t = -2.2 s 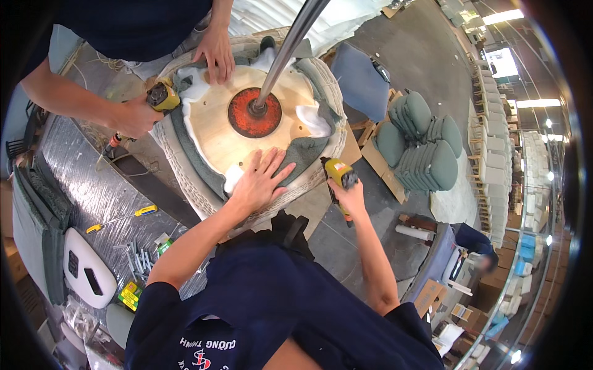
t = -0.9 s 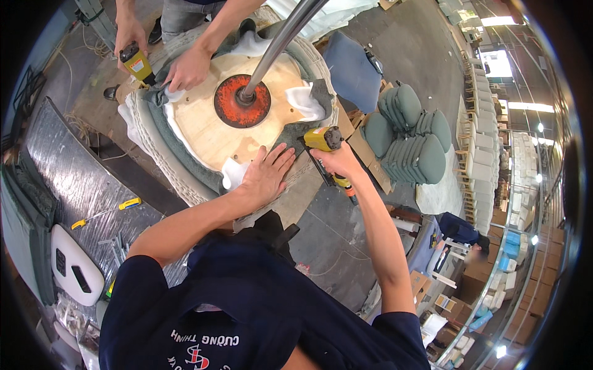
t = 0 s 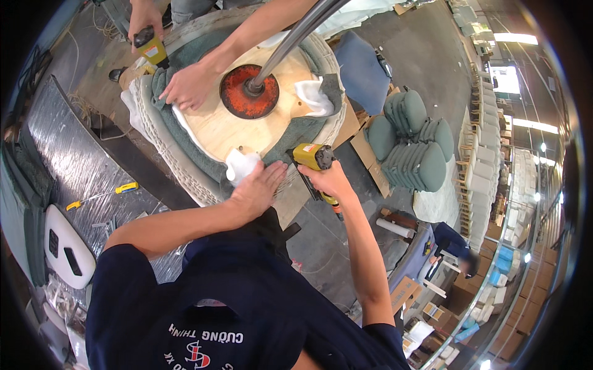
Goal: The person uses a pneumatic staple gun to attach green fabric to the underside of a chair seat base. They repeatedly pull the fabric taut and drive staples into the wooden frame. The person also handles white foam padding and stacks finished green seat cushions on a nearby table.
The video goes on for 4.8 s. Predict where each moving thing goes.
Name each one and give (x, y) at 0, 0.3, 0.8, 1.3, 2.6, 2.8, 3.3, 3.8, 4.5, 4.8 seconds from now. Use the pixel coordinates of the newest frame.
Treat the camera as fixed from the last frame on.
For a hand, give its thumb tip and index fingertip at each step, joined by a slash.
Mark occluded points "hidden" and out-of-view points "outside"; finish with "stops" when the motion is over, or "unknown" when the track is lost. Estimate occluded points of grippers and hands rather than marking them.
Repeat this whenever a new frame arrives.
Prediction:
yellow pneumatic staple gun: (314, 161) (305, 171) (292, 185) (291, 195) (376, 93) (377, 70) (368, 73) stops
left hand: (271, 202)/(281, 171) (257, 203)/(266, 172) (247, 205)/(255, 177) (242, 217)/(250, 189) (271, 195)/(241, 165) (274, 192)/(240, 166) (295, 179)/(262, 158) (301, 176)/(269, 155) (300, 175)/(270, 154) (297, 179)/(268, 156)
right hand: (300, 169)/(305, 160) (293, 178)/(297, 168) (280, 193)/(289, 190) (276, 201)/(284, 193) (371, 102)/(371, 99) (373, 76)/(375, 75) (331, 83)/(327, 76) (338, 79)/(331, 73) (339, 78)/(332, 72) (341, 83)/(333, 76)

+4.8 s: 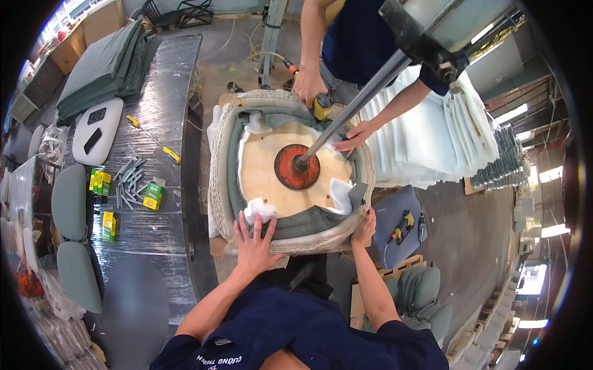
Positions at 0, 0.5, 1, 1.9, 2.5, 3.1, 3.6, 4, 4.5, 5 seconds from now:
green upholstered seat cushion with plywood base: (293, 172) (293, 172) (288, 208) (157, 296) (157, 297) (157, 297) (157, 297) (163, 293) (166, 290) (142, 305)
left hand: (281, 257)/(274, 220) (314, 251)/(308, 215) (321, 248)/(310, 248) (164, 306)/(152, 310) (185, 300)/(162, 307) (141, 304)/(132, 302) (130, 296)/(127, 291) (135, 310)/(131, 308) (208, 341)/(215, 341) (152, 350)/(144, 347)
right hand: (369, 214)/(368, 207) (356, 230)/(358, 224) (351, 232)/(364, 221) (175, 273)/(166, 254) (142, 316)/(127, 301) (135, 298)/(126, 291) (130, 277)/(122, 267) (132, 269)/(126, 256) (200, 278)/(208, 270) (145, 253)/(145, 242)

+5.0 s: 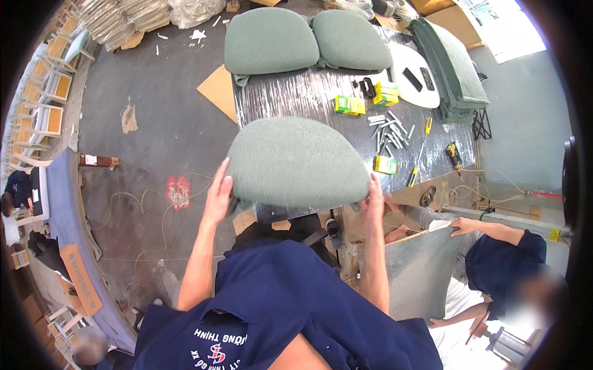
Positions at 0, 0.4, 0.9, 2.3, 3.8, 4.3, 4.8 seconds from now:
green upholstered seat cushion with plywood base: (296, 164) (313, 130) (312, 114) (371, 29) (385, 41) stops
green fabric sheet: (419, 275) (419, 275) (419, 275) (419, 275) (419, 275) (419, 275) (423, 308)
left hand: (237, 178)/(225, 156) (252, 135)/(241, 103) (361, 143)/(381, 115) (229, 244)/(229, 249) (231, 224)/(233, 224) (317, 156)/(320, 154) (404, 247)/(416, 236)
right hand: (370, 184)/(370, 176) (364, 151)/(391, 125) (351, 126)/(378, 106) (367, 53)/(364, 56) (324, 195)/(319, 195) (390, 294)/(392, 289) (372, 340)/(372, 340)

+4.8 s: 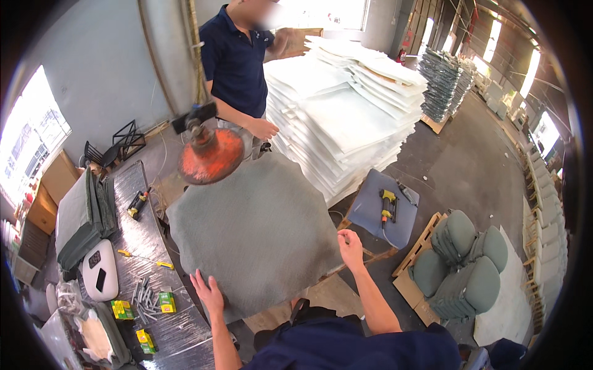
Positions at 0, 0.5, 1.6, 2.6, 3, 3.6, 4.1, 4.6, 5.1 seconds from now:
green fabric sheet: (255, 236) (259, 228) (256, 226) (261, 221) stops
plywood seat base with white foam padding: hidden hidden (330, 78) (330, 78) (330, 78) (330, 78) (330, 78) (330, 78) (253, 198)
right hand: (343, 237)/(344, 233) (333, 233)/(340, 225) (333, 227)/(339, 219) (332, 229)/(338, 221) (338, 234)/(342, 231) (337, 231)/(342, 230) (354, 226)/(353, 221) (381, 192)/(374, 189) (350, 171)/(330, 171)

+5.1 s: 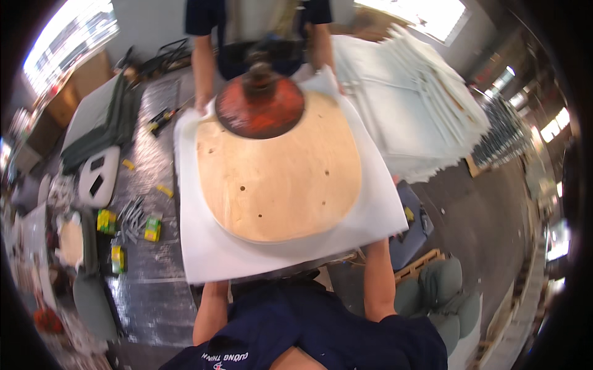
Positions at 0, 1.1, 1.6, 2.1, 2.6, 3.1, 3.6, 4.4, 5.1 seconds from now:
plywood seat base with white foam padding: (280, 168) (258, 189) (262, 186) (260, 188) stops
left hand: (217, 231)/(229, 221) (214, 242)/(213, 242) (215, 239)/(211, 240) (184, 199)/(170, 188) (197, 198)/(192, 194) stops
right hand: (386, 176)/(365, 165) (329, 206)/(334, 196) (328, 203)/(334, 193) (339, 167)/(348, 159) (323, 178)/(327, 176) stops

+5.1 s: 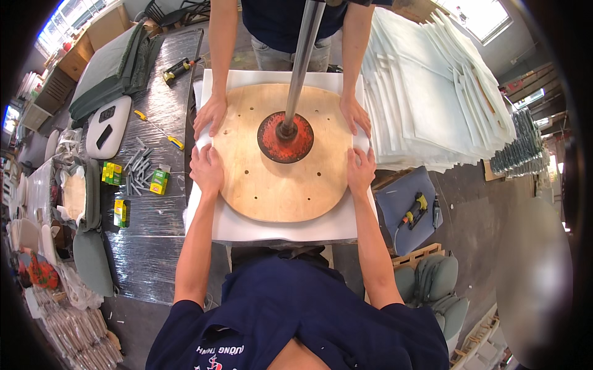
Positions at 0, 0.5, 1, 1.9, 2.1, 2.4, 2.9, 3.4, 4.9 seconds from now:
yellow pneumatic staple gun: (415, 210) (415, 210) (415, 210) (415, 210) (415, 210) (415, 210) (416, 210) (411, 212) (352, 217)
green fabric sheet: (283, 243) (283, 243) (283, 243) (283, 243) (283, 243) (285, 233) (314, 196) (335, 215) (329, 195)
left hand: (213, 150)/(207, 145) (214, 152)/(202, 146) (223, 151)/(214, 147) (259, 175)/(249, 159) (259, 193)/(266, 192) (329, 255)/(325, 255) (314, 205)/(303, 171) (338, 221)/(333, 213) (342, 188)/(334, 170)
right hand: (349, 151)/(353, 150) (348, 151)/(365, 143) (349, 154)/(365, 144) (307, 176)/(314, 162) (327, 214)/(322, 209) (368, 249)/(361, 246) (401, 211)/(411, 213) (402, 208)/(402, 210) (356, 233)/(357, 214)

